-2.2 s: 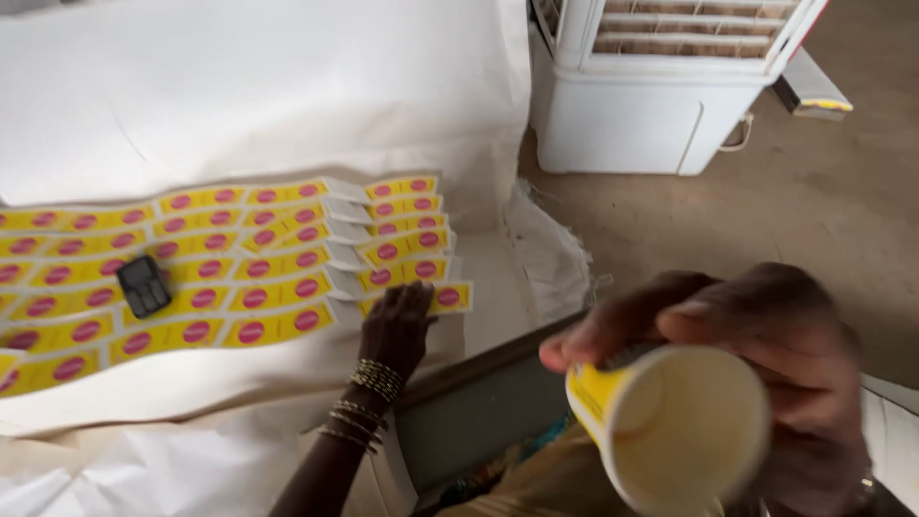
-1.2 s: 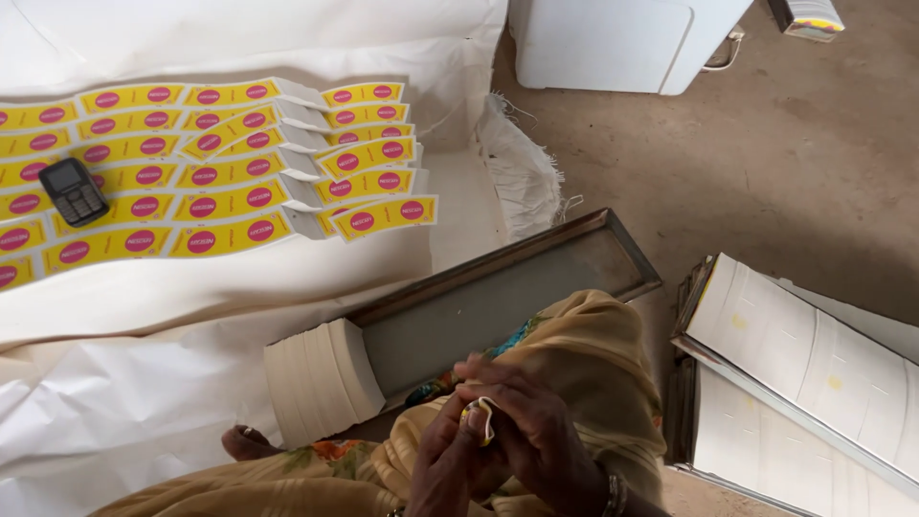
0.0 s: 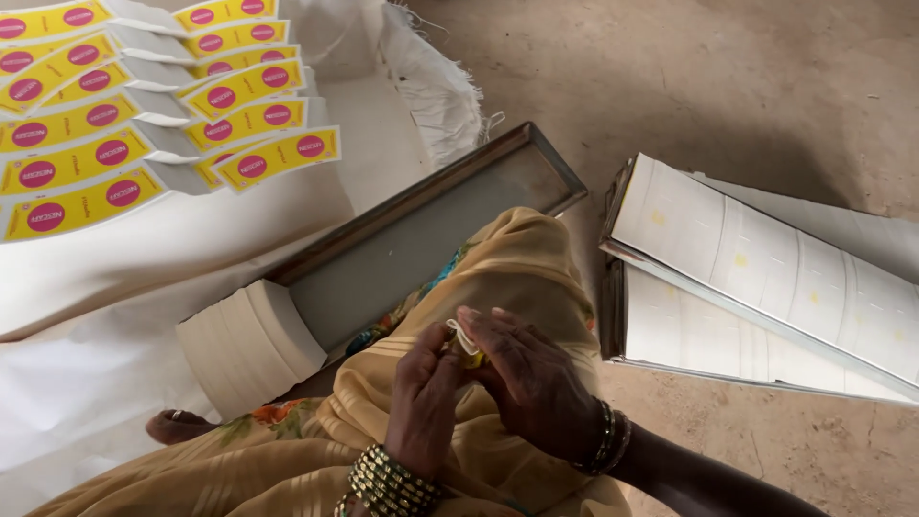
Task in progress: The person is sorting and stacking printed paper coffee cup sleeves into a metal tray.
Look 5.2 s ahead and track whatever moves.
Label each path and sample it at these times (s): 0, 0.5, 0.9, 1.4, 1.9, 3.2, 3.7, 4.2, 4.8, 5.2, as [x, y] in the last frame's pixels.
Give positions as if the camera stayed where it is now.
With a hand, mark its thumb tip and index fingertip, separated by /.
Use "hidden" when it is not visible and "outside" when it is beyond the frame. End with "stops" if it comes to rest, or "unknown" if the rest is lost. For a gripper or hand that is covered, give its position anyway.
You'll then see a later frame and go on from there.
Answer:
bundle of yellow cup sleeves: [247, 88] [247, 88] [247, 88] [247, 88] [247, 88] [222, 80] [336, 97] [220, 339] [314, 300] [302, 278]
left hand: [458, 341]/[478, 334] [454, 354]/[445, 294] [393, 384]/[393, 341] [240, 294]/[252, 274] [220, 99]/[211, 66] [249, 121]/[194, 45] [330, 211]/[293, 188] [309, 295]/[288, 278] [335, 293]/[322, 264] [343, 281]/[326, 258]
right hand: [475, 373]/[471, 320] [623, 298]/[614, 276] [530, 311]/[518, 300] [648, 283]/[642, 269] [245, 87]/[263, 86] [250, 48]/[291, 79] [397, 70]/[418, 123] [326, 301]/[310, 269] [390, 268]/[377, 242] [363, 263]/[351, 233]

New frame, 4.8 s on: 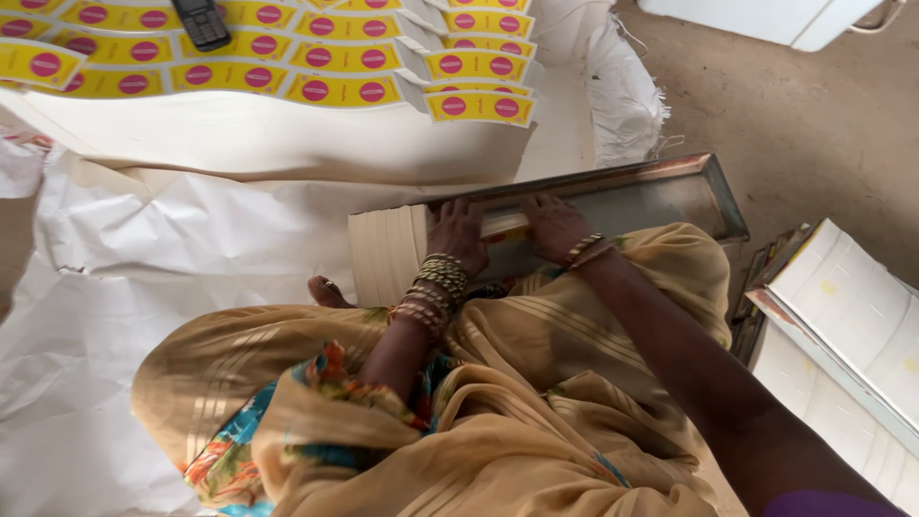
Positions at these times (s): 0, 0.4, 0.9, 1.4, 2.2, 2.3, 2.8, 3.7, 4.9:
bundle of yellow cup sleeves: [503, 227] [502, 197] [487, 207] [459, 216] [445, 248] [446, 247] [453, 241] hidden hidden
left hand: [480, 242]/[477, 214] [482, 237]/[473, 213] [467, 230]/[473, 208] [395, 194]/[376, 180] [433, 284]/[407, 206] [431, 290]/[405, 206] [435, 287]/[407, 211] [422, 89]/[407, 67] [422, 87]/[410, 65]
right hand: [530, 236]/[524, 210] [520, 219]/[518, 190] [508, 231]/[506, 198] [470, 249]/[484, 233] [436, 250]/[444, 206] [429, 245]/[432, 197] [427, 240]/[425, 203] [449, 72]/[478, 81] [433, 86]/[449, 82]

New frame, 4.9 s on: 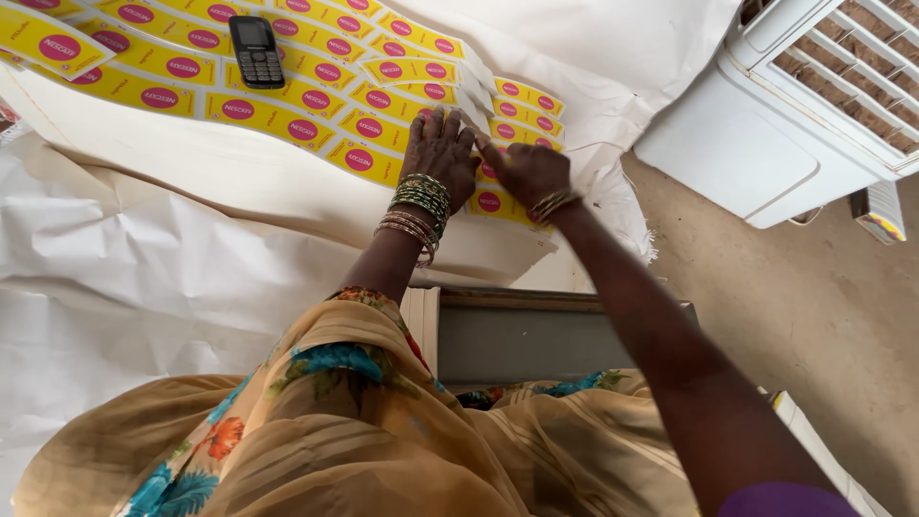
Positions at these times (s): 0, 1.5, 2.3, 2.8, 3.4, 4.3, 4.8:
thick bundle of yellow cup sleeves: [508, 168] [477, 312] [614, 314] [484, 312] [528, 288] [532, 295] [552, 290]
left hand: [476, 156]/[467, 129] [478, 329]/[473, 310] [426, 300]/[433, 293] [480, 302]/[474, 293] [508, 302]/[506, 271] [502, 306]/[507, 276] [544, 303]/[538, 275]
right hand: [487, 158]/[498, 154] [513, 252]/[502, 275] [607, 308]/[562, 287] [486, 328]/[489, 294] [541, 310]/[543, 273] [547, 318]/[543, 264] [554, 312]/[552, 279]

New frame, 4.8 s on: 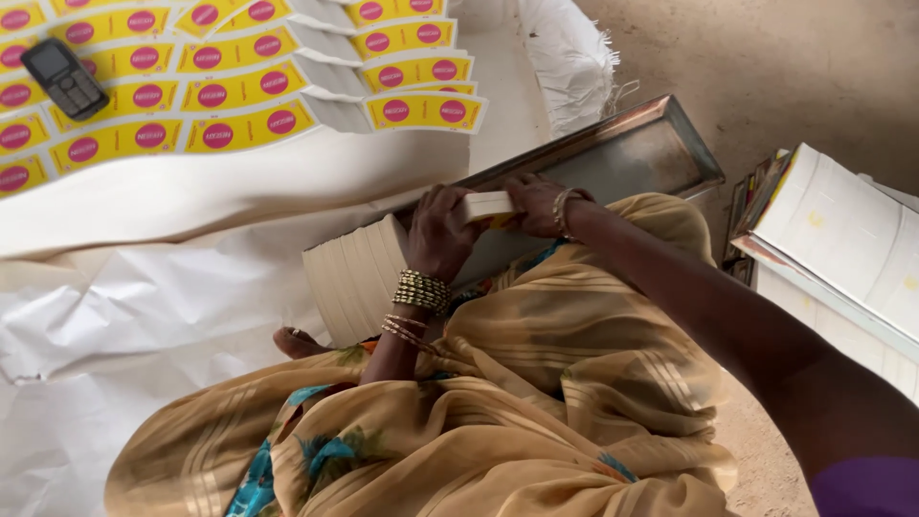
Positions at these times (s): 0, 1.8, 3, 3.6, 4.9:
thick bundle of yellow cup sleeves: [488, 207] [787, 152] stops
thin bundle of yellow cup sleeves: hidden hidden [396, 147] [400, 136] [780, 95]
left hand: [481, 224]/[463, 199] [581, 312]/[576, 299] [290, 178]/[284, 176] [344, 106]/[316, 73] unknown
right hand: [511, 225]/[499, 191] [809, 106]/[841, 114] [406, 185]/[410, 122] [367, 138]/[412, 127] [772, 105]/[772, 101]

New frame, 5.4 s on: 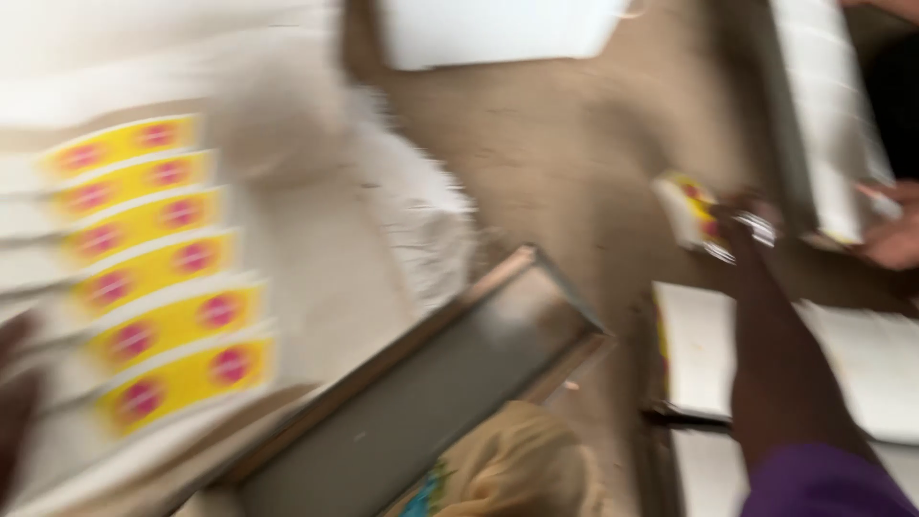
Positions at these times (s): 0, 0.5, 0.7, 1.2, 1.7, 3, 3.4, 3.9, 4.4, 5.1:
bundle of yellow cup sleeves: [121, 146] [121, 146] [121, 146] [157, 171] [147, 179] [342, 309] outside outside outside outside
right hand: [697, 191]/[708, 188] [298, 287]/[312, 262] [172, 251]/[187, 235] [125, 145]/[154, 144] [68, 133]/[130, 141] [331, 287]/[361, 259] outside [580, 333]/[579, 322] [539, 316]/[566, 296] [570, 271]/[567, 213]

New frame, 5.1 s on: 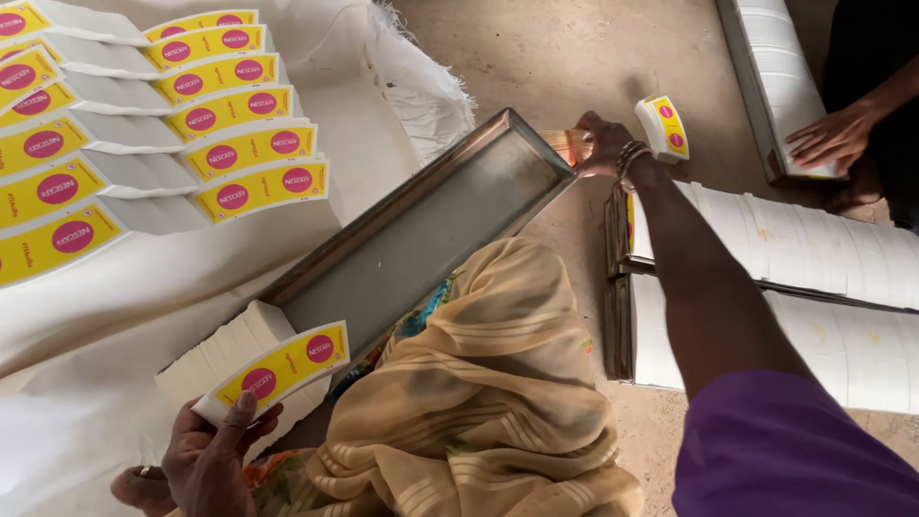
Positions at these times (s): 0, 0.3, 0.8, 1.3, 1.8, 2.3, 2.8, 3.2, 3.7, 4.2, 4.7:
long metal tray: [376, 269] [376, 269] [376, 269] [376, 269] [376, 269] [368, 288] [373, 275] [375, 271] [402, 253] [397, 295] [397, 295]
bundle of yellow cup sleeves: [283, 368] [285, 364] [290, 363] [302, 361] [291, 379] [294, 375] [289, 371] [283, 376] [283, 381] [308, 377] [294, 384]
bundle of orange and white paper blanks: [566, 145] [579, 112] [575, 95] [572, 109] [558, 155] [533, 146] [533, 146] hidden hidden hidden hidden
left hand: [240, 394]/[233, 390] [247, 387]/[241, 386] [252, 385]/[247, 382] [260, 384]/[255, 377] [257, 397]/[249, 391] [262, 395]/[254, 388] [260, 386]/[250, 383] [256, 387]/[242, 386] [259, 392]/[242, 391] [268, 395]/[262, 386] [285, 411]/[251, 394]
right hand: [572, 177]/[575, 125] [592, 122]/[616, 74] [570, 96]/[611, 56] [579, 90]/[612, 67] [549, 132]/[578, 119] [515, 191]/[558, 142] [537, 164]/[545, 144] [529, 141]/[546, 138] [542, 134]/[562, 129] [445, 220]/[435, 201] [319, 397]/[317, 358]

